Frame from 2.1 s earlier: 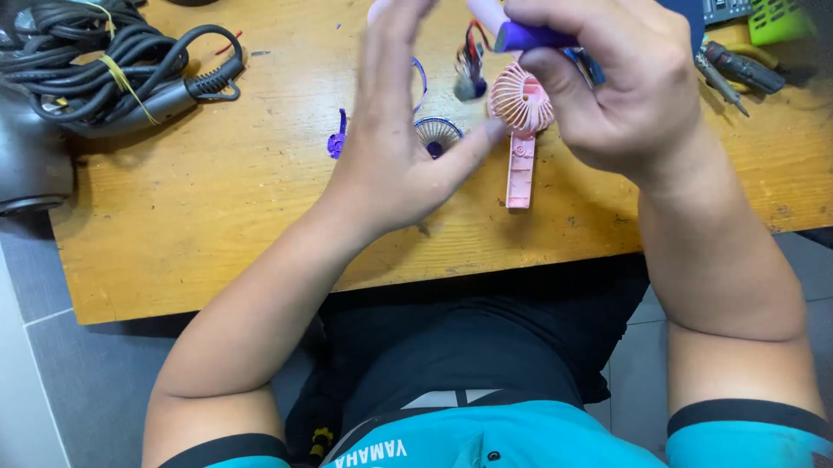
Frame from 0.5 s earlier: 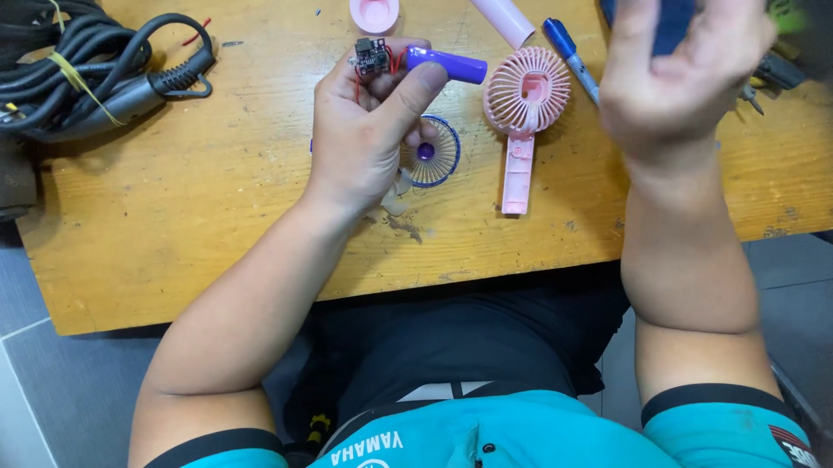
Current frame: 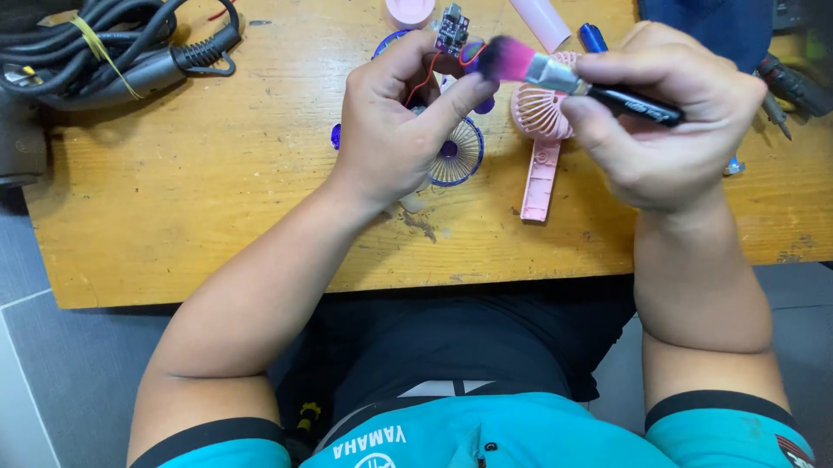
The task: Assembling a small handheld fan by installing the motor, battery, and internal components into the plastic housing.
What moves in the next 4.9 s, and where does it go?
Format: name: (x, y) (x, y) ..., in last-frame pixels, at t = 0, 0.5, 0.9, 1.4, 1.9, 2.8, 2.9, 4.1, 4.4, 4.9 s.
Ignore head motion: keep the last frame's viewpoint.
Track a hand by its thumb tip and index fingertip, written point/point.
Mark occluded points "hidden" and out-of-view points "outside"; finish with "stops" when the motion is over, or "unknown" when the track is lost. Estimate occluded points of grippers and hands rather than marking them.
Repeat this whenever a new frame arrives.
purple battery wired to circuit board and motor: (476, 65) (482, 70) (500, 95) (477, 72) (464, 72) (485, 99) (479, 85) (475, 72) (473, 75) (468, 63)
makeup brush with pink bristles and black handle: (579, 85) (611, 77) (619, 87) (604, 92) (612, 99) (617, 94) (579, 124) (610, 73) (598, 74) (573, 97)
left hand: (491, 81)/(482, 65) (491, 88)/(492, 46) (485, 107)/(516, 62) (471, 81)/(490, 56) (443, 61)/(481, 27) (471, 88)/(495, 68) (468, 90)/(491, 63) (465, 74)/(485, 57) (462, 73)/(485, 65) (478, 93)/(466, 75)
right hand: (560, 93)/(581, 65) (596, 101)/(605, 50) (613, 88)/(601, 67) (607, 103)/(593, 73) (618, 107)/(605, 75) (595, 107)/(588, 81) (560, 116)/(551, 108) (616, 87)/(608, 44) (596, 94)/(596, 49) (567, 101)/(548, 82)

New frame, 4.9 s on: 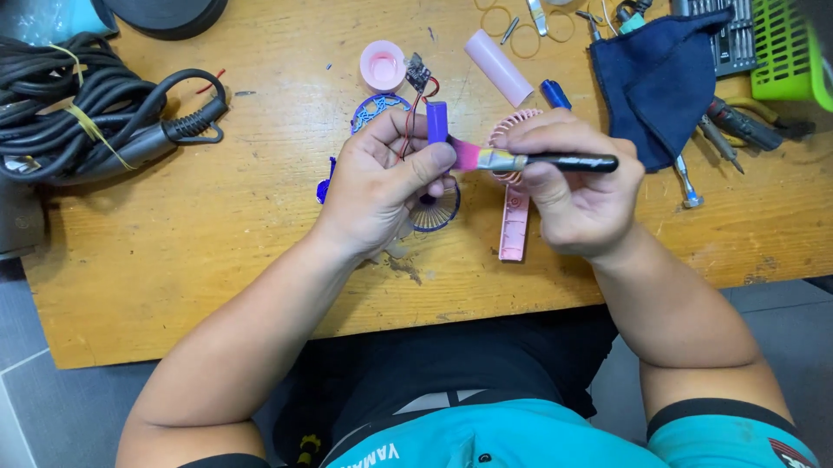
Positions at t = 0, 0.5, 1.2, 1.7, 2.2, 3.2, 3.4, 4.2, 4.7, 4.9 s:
purple battery wired to circuit board and motor: (437, 127) (451, 143) (431, 126) (453, 148) (455, 155) (425, 133) (453, 153) (465, 168) (533, 255) (535, 258)
makeup brush with pink bristles and black handle: (531, 161) (552, 140) (523, 168) (559, 152) (563, 147) (509, 197) (566, 156) (633, 167) (630, 187) (630, 187)
left hand: (448, 154)/(437, 137) (451, 162)/(455, 152) (434, 145)/(439, 135) (456, 165)/(445, 145) (461, 165)/(453, 147) (439, 150)/(423, 138) (454, 171)/(451, 153) (462, 183)/(475, 155) (534, 278)/(528, 259) (533, 276)/(528, 255)
right hand: (526, 167)/(509, 146) (563, 157)/(551, 121) (514, 182)/(506, 156) (570, 168)/(547, 136) (571, 156)/(548, 131) (502, 214)/(494, 183) (569, 171)/(558, 136) (617, 185)/(617, 161) (533, 308)/(568, 235) (515, 287)/(541, 239)

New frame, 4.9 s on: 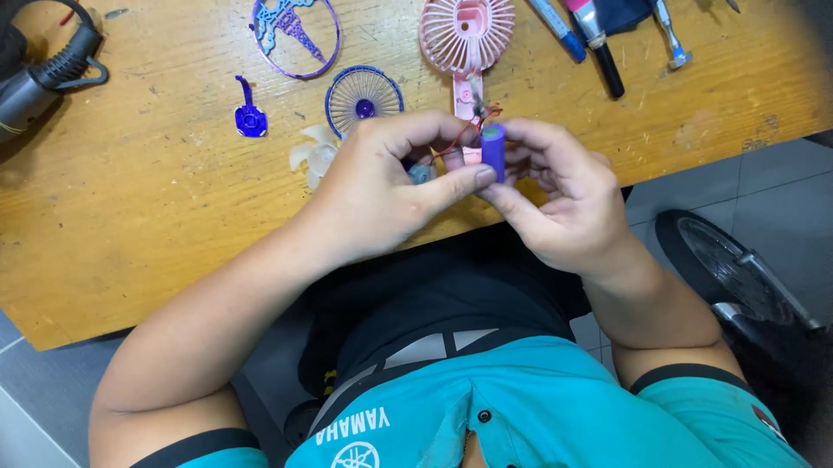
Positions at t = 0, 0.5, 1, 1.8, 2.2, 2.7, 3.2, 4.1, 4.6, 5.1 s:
purple battery wired to circuit board and motor: (492, 153) (496, 152) (498, 148) (488, 151) (487, 147) (488, 145) (490, 143) (564, 139) (565, 146) (518, 156)
left hand: (489, 174)/(483, 152) (427, 102)/(428, 97) (440, 100)/(461, 77) (447, 85)/(438, 85) (439, 82)/(433, 83) (438, 82)/(433, 81) (441, 81)/(426, 88) (477, 133)/(473, 80) (480, 123)/(500, 92) (476, 112)/(485, 130)
right hand: (476, 192)/(497, 130) (502, 182)/(493, 160) (490, 184)/(499, 145) (478, 187)/(491, 154) (479, 184)/(490, 151) (481, 180)/(490, 148) (485, 179)/(494, 146) (580, 180)/(581, 154) (584, 176)/(588, 149) (511, 187)/(505, 172)

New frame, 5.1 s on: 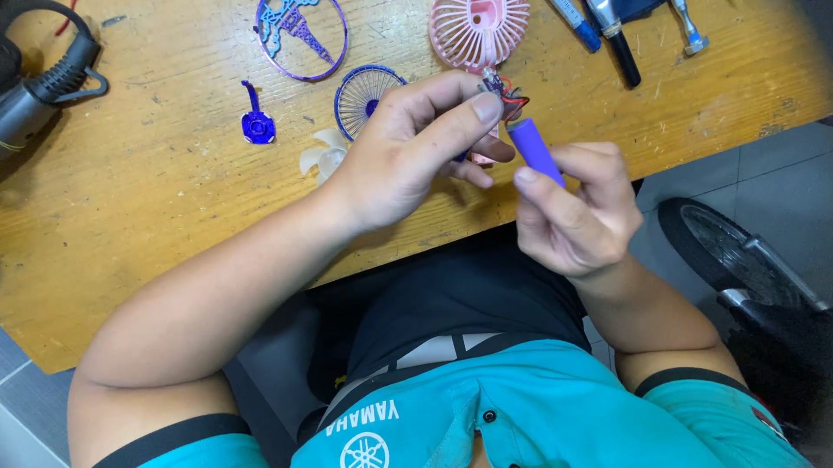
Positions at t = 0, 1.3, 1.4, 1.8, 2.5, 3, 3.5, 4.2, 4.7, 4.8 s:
purple battery wired to circuit board and motor: (535, 153) (478, 186) (478, 186) (466, 174) (489, 185) (482, 127) (478, 119) (487, 133) stops
left hand: (492, 110)/(499, 128) (487, 120)/(526, 95) (488, 123)/(527, 94) (486, 111)/(504, 137) (481, 111)/(487, 146) (451, 43)/(483, 60) (444, 40)/(466, 56) (459, 80)/(475, 86) (459, 87)/(469, 89) (462, 91)/(472, 90)
right hand: (527, 186)/(520, 171) (492, 174)/(494, 146) (500, 165)/(500, 148) (531, 146)/(539, 125) (535, 113)/(570, 55) (521, 23)/(550, 25) (501, 7)/outside (500, 2)/outside (504, 11)/(516, 5) (503, 11)/(515, 5)

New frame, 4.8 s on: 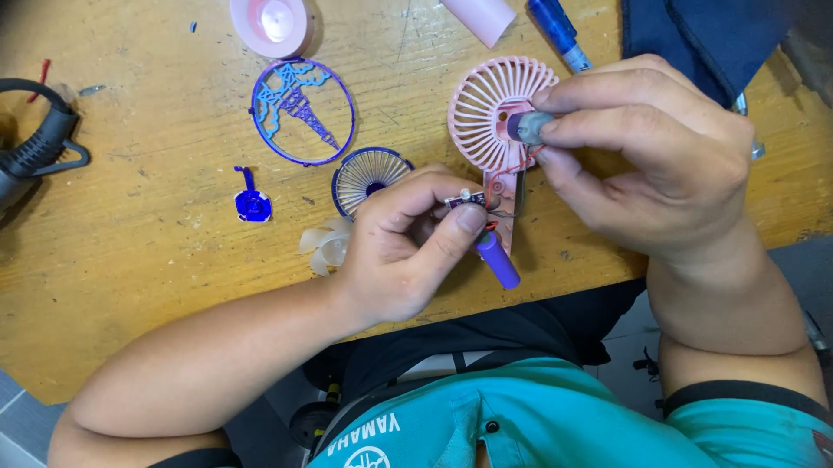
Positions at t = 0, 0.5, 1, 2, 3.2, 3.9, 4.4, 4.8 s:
purple battery wired to circuit board and motor: (497, 259) (503, 265) (503, 251) (502, 236) stops
left hand: (476, 216)/(487, 205) (496, 233)/(504, 214) (489, 217)/(499, 200) (474, 203)/(493, 185) (482, 207)/(494, 195) (479, 201)/(487, 198) (481, 202)/(488, 195) (480, 201)/(490, 191)
right hand: (533, 132)/(548, 132) (523, 136)/(547, 137) (523, 132)/(550, 136) (524, 129)/(527, 131) (507, 118)/(525, 125) (514, 115)/(529, 125) (519, 112)/(531, 120) (535, 120)/(525, 121)

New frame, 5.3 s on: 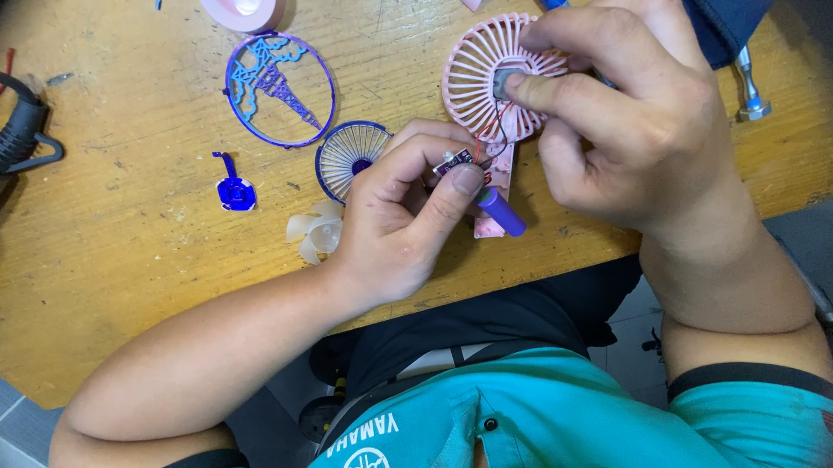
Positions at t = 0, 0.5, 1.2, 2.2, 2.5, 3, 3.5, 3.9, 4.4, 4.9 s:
purple battery wired to circuit board and motor: (501, 212) (489, 213) (510, 232) (542, 227) (535, 224) (527, 232) (525, 229) (533, 225) (530, 212) (530, 206)
left hand: (470, 174)/(482, 161) (457, 168)/(467, 165) (490, 191)/(500, 170) (481, 169)/(498, 127) (480, 166)/(501, 127) (503, 210)/(497, 181) (483, 183)/(493, 167) (500, 177)/(500, 160) (495, 167)/(501, 147) (499, 162)/(501, 142)

